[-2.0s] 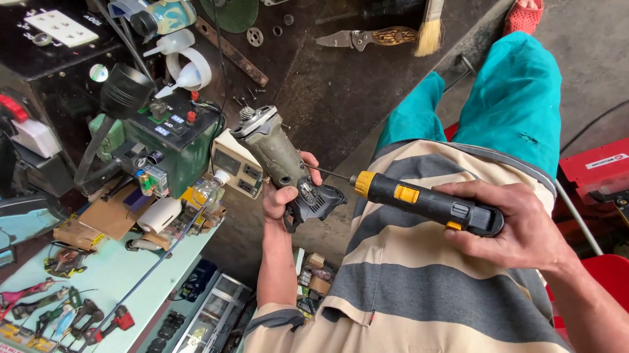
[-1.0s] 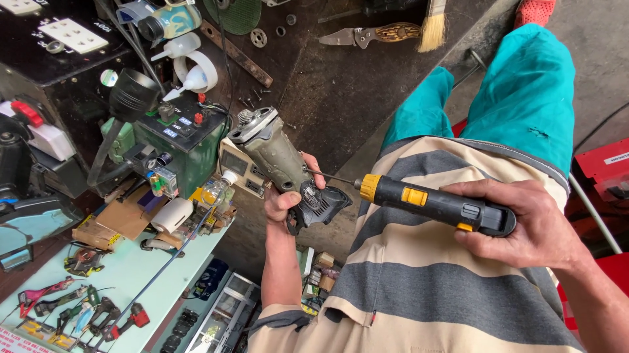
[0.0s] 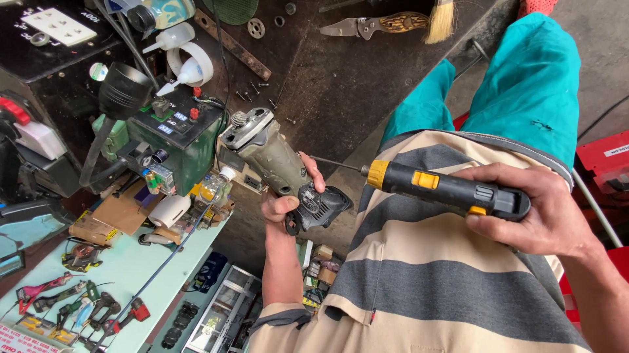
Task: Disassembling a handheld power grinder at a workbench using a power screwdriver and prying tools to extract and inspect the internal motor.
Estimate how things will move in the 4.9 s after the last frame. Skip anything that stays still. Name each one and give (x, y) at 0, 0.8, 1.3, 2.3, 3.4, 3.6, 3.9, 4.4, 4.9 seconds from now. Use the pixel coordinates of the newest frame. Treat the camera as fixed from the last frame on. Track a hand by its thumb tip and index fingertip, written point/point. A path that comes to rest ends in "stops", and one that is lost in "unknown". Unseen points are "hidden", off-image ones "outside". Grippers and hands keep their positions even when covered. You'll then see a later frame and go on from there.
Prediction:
grey-green angle grinder body: (281, 169) (278, 170) (276, 173) (280, 165) (273, 159) (272, 157) (266, 145) stops
black and yellow power screwdriver: (440, 188) (436, 202) (435, 203) (414, 215) (411, 202) (410, 201) (412, 194) (404, 195) (397, 195)
left hand: (297, 200)/(312, 168) (294, 200)/(308, 167) (292, 201)/(277, 143) (298, 194)/(309, 166) (288, 190)/(302, 160) (287, 187)/(301, 157) (281, 172)/(291, 148) (278, 175)/(289, 151) (283, 171)/(293, 151)
right hand: (472, 222)/(460, 178) (466, 234)/(451, 188) (466, 233)/(450, 188) (444, 248)/(427, 190) (438, 230)/(424, 179) (437, 227)/(423, 177) (438, 228)/(428, 176) (430, 227)/(419, 176) (425, 226)/(411, 174)

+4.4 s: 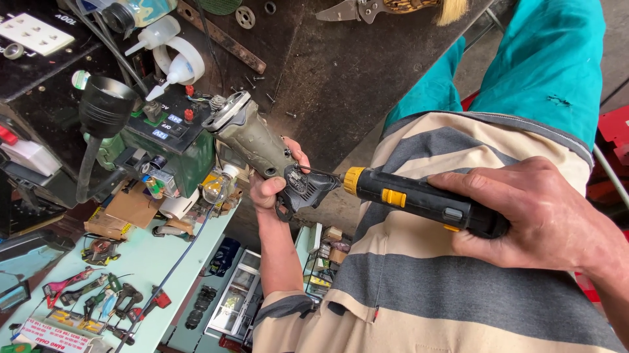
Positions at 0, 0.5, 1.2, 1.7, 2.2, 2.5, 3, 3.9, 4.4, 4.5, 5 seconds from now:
grey-green angle grinder body: (263, 149) (265, 149) (266, 144) (263, 125) (249, 111) (250, 131) (287, 158) (324, 120) (330, 116) (325, 109) (323, 103)
black and yellow power screwdriver: (418, 200) (411, 201) (410, 193) (415, 161) (436, 141) (479, 155) (517, 39) hidden hidden hidden hidden
left hand: (283, 180)/(293, 153) (288, 176)/(297, 152) (289, 173)/(296, 149) (292, 144)/(251, 106) (281, 124)/(241, 104) (279, 146)/(231, 112) (284, 177)/(292, 136) (317, 107)/(333, 112) (327, 107)/(341, 107) (332, 103)/(322, 99) (340, 130)/(321, 103)
right hand: (447, 234)/(434, 180) (441, 232)/(425, 179) (437, 222)/(421, 170) (445, 189)/(431, 145) (465, 169)/(450, 125) (514, 176)/(493, 142) outside/(537, 2) (453, 88)/(446, 107) (383, 164)/(372, 118) (377, 155)/(365, 122) (368, 154)/(348, 108)

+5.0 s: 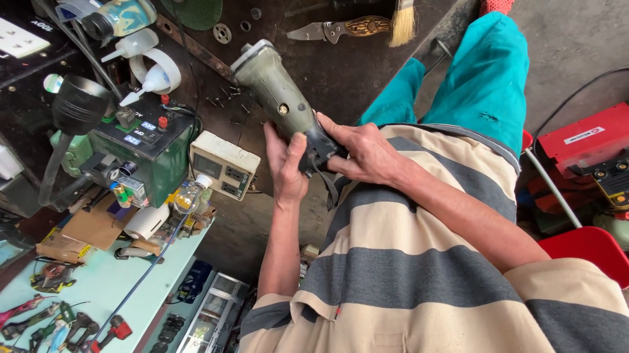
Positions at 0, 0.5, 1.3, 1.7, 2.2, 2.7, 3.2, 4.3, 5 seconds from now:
grey-green angle grinder body: (290, 110) (289, 116) (299, 105) (295, 112) (302, 116) (298, 115) (301, 117) (288, 120) (287, 133)
left hand: (304, 132)/(288, 109) (320, 163)/(283, 129) (328, 152)/(306, 132) (275, 157)/(298, 128) (321, 129)/(316, 115) (314, 127)/(310, 113) (316, 132)/(311, 116) (273, 127)/(318, 117) (315, 161)/(301, 139)
right hand: (332, 158)/(313, 116) (329, 150)/(311, 121) (336, 125)/(335, 106) (333, 145)/(334, 120) (326, 161)/(339, 131) (321, 162)/(334, 144) (327, 158)/(335, 135) (328, 143)/(318, 129) (347, 175)/(322, 131)

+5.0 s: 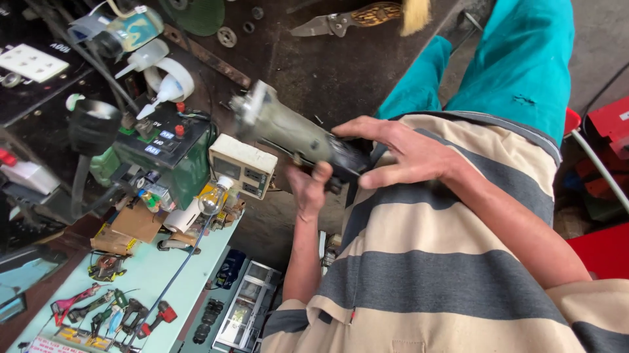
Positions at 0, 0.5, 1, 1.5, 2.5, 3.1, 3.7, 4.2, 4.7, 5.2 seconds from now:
grey-green angle grinder body: (300, 135) (321, 137) (294, 139) (306, 142) (274, 178) (263, 176) (294, 141) (316, 129) (309, 128) (303, 120)
folding knife with patterned handle: (345, 21) (345, 21) (345, 21) (328, 28) (277, 160) (267, 167) (276, 96) (316, 62) (299, 59) (313, 68)
left hand: (329, 163)/(314, 140) (325, 190)/(311, 133) (264, 153)/(276, 117) (261, 144)/(268, 122) (289, 208)/(254, 152) (277, 200)/(237, 152) (257, 161)/(239, 111) (266, 119)/(263, 94) (262, 113)/(261, 96) (256, 109)/(252, 97)
right hand: (360, 182)/(334, 134) (317, 176)/(337, 137) (285, 177)/(290, 123) (354, 23)/(353, 13) (279, 211)/(250, 149) (265, 202)/(237, 152) (272, 152)/(267, 114) (302, 83)/(296, 89) (297, 74)/(280, 88) (292, 70)/(307, 92)

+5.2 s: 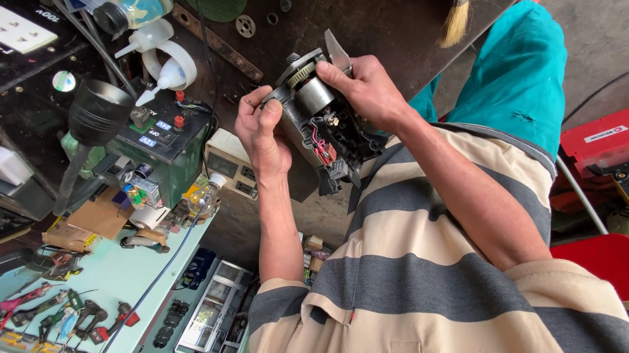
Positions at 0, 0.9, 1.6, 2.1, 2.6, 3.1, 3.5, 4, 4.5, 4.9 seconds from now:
grey-green angle grinder body: (322, 120) (329, 110) stops
folding knife with patterned handle: (345, 67) (445, 139) (360, 144) (386, 130) (371, 117) (380, 110) (380, 115) (376, 109) (383, 95) (437, 87)
left hand: (275, 104)/(268, 91) (282, 111)/(276, 87) (273, 113)/(275, 84) (347, 152)/(323, 126) (343, 153)/(326, 124) (346, 153)/(328, 121) (341, 154)/(324, 118) (349, 156)/(325, 117) (352, 157)/(329, 116) (339, 161)/(331, 120)
right hand: (318, 66)/(329, 91) (415, 135)/(419, 136) (336, 153)/(338, 131) (359, 136)/(359, 120) (352, 116)/(348, 102) (359, 106)/(354, 86) (351, 121)/(355, 96) (351, 110)/(351, 99) (353, 102)/(354, 92) (402, 97)/(407, 85)

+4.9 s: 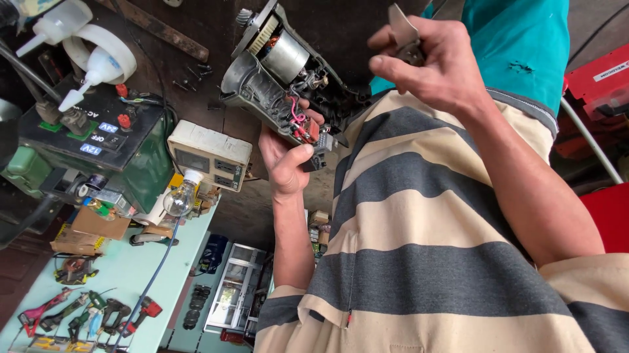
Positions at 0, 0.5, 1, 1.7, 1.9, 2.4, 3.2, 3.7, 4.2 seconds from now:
grey-green angle grinder body: (285, 88) (278, 86) (275, 84) (275, 92) (274, 90) (286, 94) (289, 88) (287, 89) (284, 69)
folding knife with patterned handle: (410, 45) (350, 98) (342, 103) (356, 130) (340, 104) (357, 105) (435, 47) (405, 35) (356, 20)
left hand: (308, 147)/(293, 101) (300, 151)/(281, 95) (303, 130)/(277, 100) (287, 135)/(276, 101) (295, 136)/(279, 98) (308, 144)/(280, 104) (298, 130)/(284, 95) (291, 135)/(283, 96) (278, 114)/(281, 81)
right hand: (369, 63)/(375, 47) (321, 108)/(317, 79) (312, 108)/(309, 91) (330, 137)/(330, 108) (310, 102)/(315, 93) (326, 100)/(320, 94) (387, 60)/(392, 54) (408, 58)/(414, 17) (375, 43)/(390, 28)

